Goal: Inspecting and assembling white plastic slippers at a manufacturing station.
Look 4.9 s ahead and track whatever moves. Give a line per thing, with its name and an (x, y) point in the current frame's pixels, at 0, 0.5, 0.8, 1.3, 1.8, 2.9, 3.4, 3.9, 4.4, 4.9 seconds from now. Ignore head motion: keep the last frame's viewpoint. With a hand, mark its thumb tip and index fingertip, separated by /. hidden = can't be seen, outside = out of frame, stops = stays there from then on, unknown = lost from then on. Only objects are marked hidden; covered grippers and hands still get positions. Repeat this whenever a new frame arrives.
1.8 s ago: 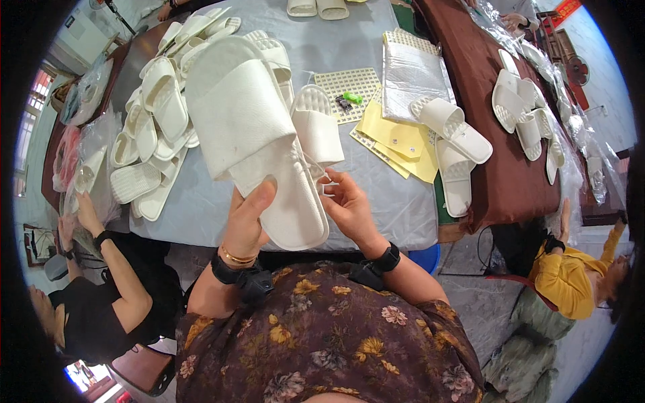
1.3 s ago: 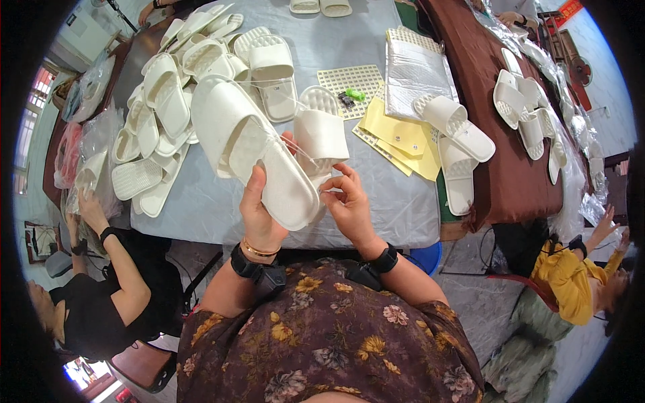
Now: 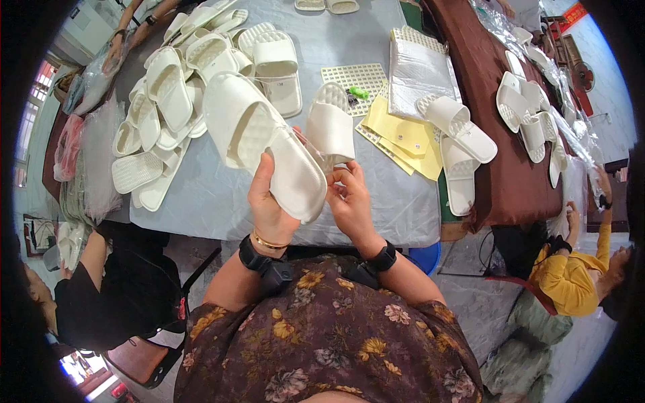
white plastic slipper: (264, 146) (259, 138) (269, 142) (267, 139) (262, 146) (270, 166) stops
white plastic slipper: (330, 136) (327, 139) (334, 138) (333, 138) (329, 156) (337, 160) stops
left hand: (257, 154)/(288, 129) (253, 149)/(283, 125) (266, 154)/(296, 133) (264, 151)/(296, 133) (258, 160)/(283, 143) (341, 219)/(350, 195) stops
right hand: (324, 189)/(324, 184) (326, 184)/(328, 182) (328, 186)/(330, 183) (331, 184)/(331, 181) (352, 180)/(349, 182) (362, 189)/(362, 185) (364, 188)/(362, 182) (363, 187)/(362, 182) (364, 188)/(361, 182) (366, 183)/(365, 178)

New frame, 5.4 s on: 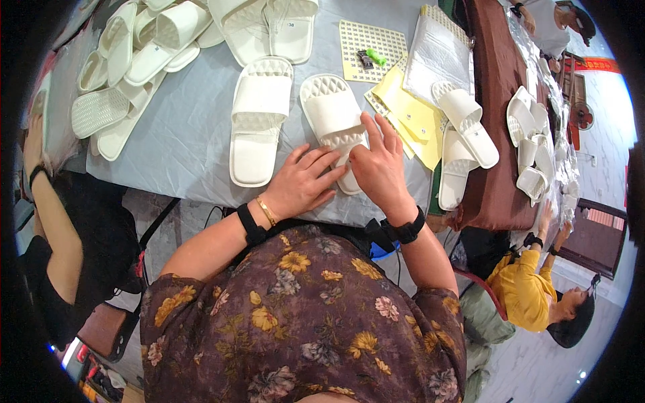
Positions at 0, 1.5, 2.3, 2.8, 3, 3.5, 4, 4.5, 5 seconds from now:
right hand: (355, 161)/(361, 159) (417, 171)/(415, 171) (433, 193)/(434, 195) (434, 190)/(438, 195) (439, 182)/(439, 185) (424, 129)/(424, 126) (408, 117)/(410, 116) (365, 149)/(366, 146) (355, 149)/(358, 145)

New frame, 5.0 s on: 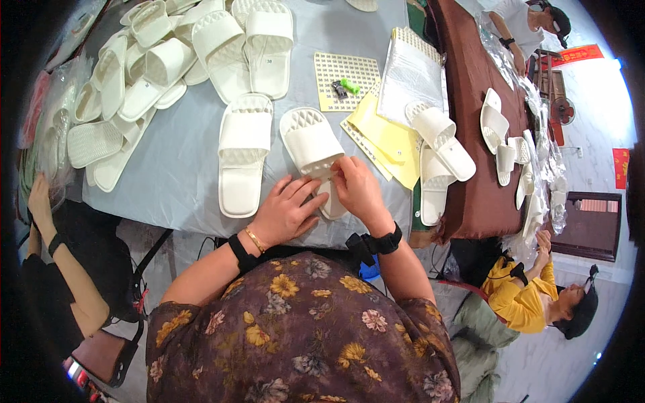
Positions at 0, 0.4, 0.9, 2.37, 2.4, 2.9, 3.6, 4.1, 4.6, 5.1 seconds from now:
white plastic slipper: (493, 121) (493, 121) (493, 121) (493, 121) (493, 121) (493, 121) (494, 124) (520, 115) (287, 180) (318, 195)
left hand: (314, 218)/(326, 195) (311, 217)/(324, 195) (285, 190)/(279, 169) (178, 96)/(171, 76) (188, 109)/(182, 88) (260, 194)/(256, 173) (272, 190)/(265, 169) (263, 188)/(259, 168) (237, 170)/(229, 150) (288, 211)/(289, 189)
right hand: (336, 175)/(338, 171) (335, 171)/(340, 164) (347, 182)/(350, 173) (450, 180)/(464, 173) (456, 179)/(470, 174) (500, 156)/(514, 149) (496, 139)/(501, 146) (510, 136)/(511, 136) (348, 164)/(349, 150) (339, 204)/(365, 179)

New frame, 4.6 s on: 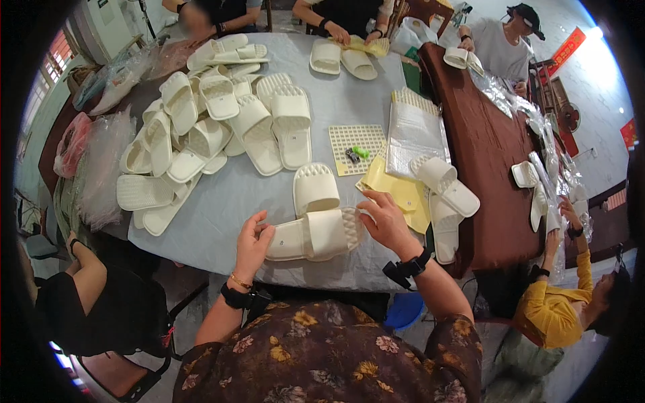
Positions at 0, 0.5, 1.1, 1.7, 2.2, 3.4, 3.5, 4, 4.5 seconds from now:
white plastic slipper: (312, 235) (339, 245) (346, 241) (337, 216) stops
white plastic slipper: (316, 191) (316, 191) (298, 225) (296, 218) (296, 210) (289, 210) (288, 210) (289, 210) (295, 210)
left hand: (271, 228)/(264, 211) (314, 260)/(315, 243) (280, 223)/(280, 195) (302, 245)/(303, 229) (335, 258)/(336, 232) unknown
right hand: (362, 218)/(362, 206) (358, 253)/(381, 231) (366, 243)/(367, 217) (360, 238)/(358, 228) (347, 247)/(349, 243) (348, 234)/(350, 233) (349, 234)/(350, 232) (348, 230)/(352, 223) (350, 233)/(352, 220)

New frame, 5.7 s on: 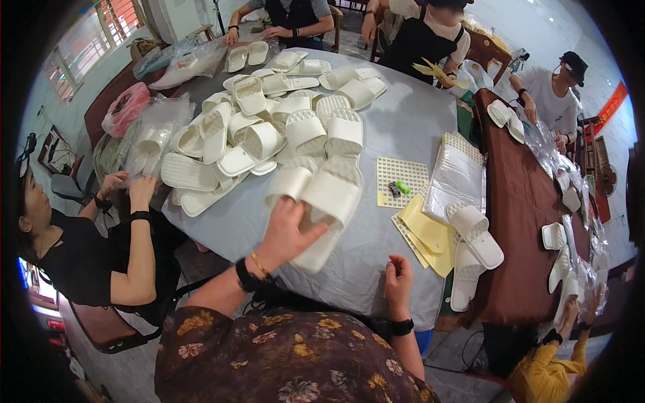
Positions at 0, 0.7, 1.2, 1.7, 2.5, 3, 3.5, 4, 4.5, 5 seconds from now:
white plastic slipper: (328, 210) (337, 187) (339, 202) (314, 195) (291, 110) stops
white plastic slipper: (288, 191) (265, 168) (274, 181) (300, 187) hidden hidden hidden hidden hidden hidden
white plastic slipper: hidden (527, 270) (527, 270) (527, 270) (527, 270) (531, 270) (503, 249) (326, 262) (318, 252) (314, 244)
white plastic slipper: hidden (535, 243) (535, 243) (535, 243) (535, 243) (545, 242) (538, 224) (363, 238) (354, 242) (354, 238)
left hand: (325, 229)/(306, 209) (244, 191)/(283, 183) (254, 206)/(292, 198) (284, 181)/(296, 176) (255, 151)/(251, 138) (288, 225)/(288, 212) (322, 263)/(327, 242) (305, 246)/(304, 230) (318, 258)/(318, 237) (348, 282)/(352, 260)
right hand: (390, 264)/(390, 258) (388, 264)/(389, 259) (388, 264)/(388, 260) (387, 264)/(388, 260) (519, 271)/(528, 269) (535, 257)/(534, 257) (532, 260)/(534, 242) (377, 274)/(378, 256) (371, 274)/(377, 260) (364, 271)/(365, 264)

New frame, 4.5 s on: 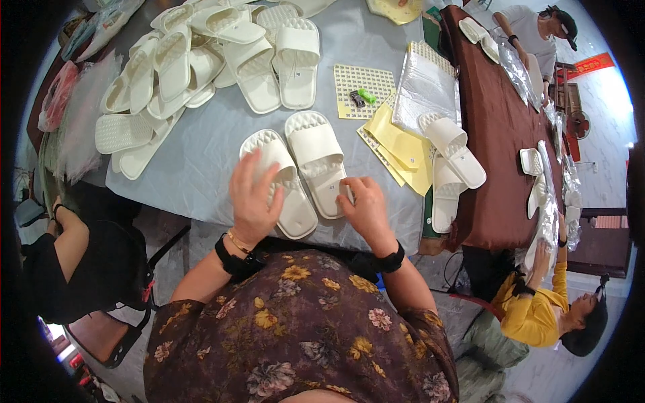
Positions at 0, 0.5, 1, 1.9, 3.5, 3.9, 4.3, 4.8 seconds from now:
left hand: (279, 189)/(274, 163) (317, 210)/(318, 184) stops
right hand: (342, 197)/(347, 180) (334, 194)/(334, 187) (333, 194)/(335, 189) (344, 188)/(343, 185) (366, 171)/(363, 165) (333, 193)/(331, 189) stops

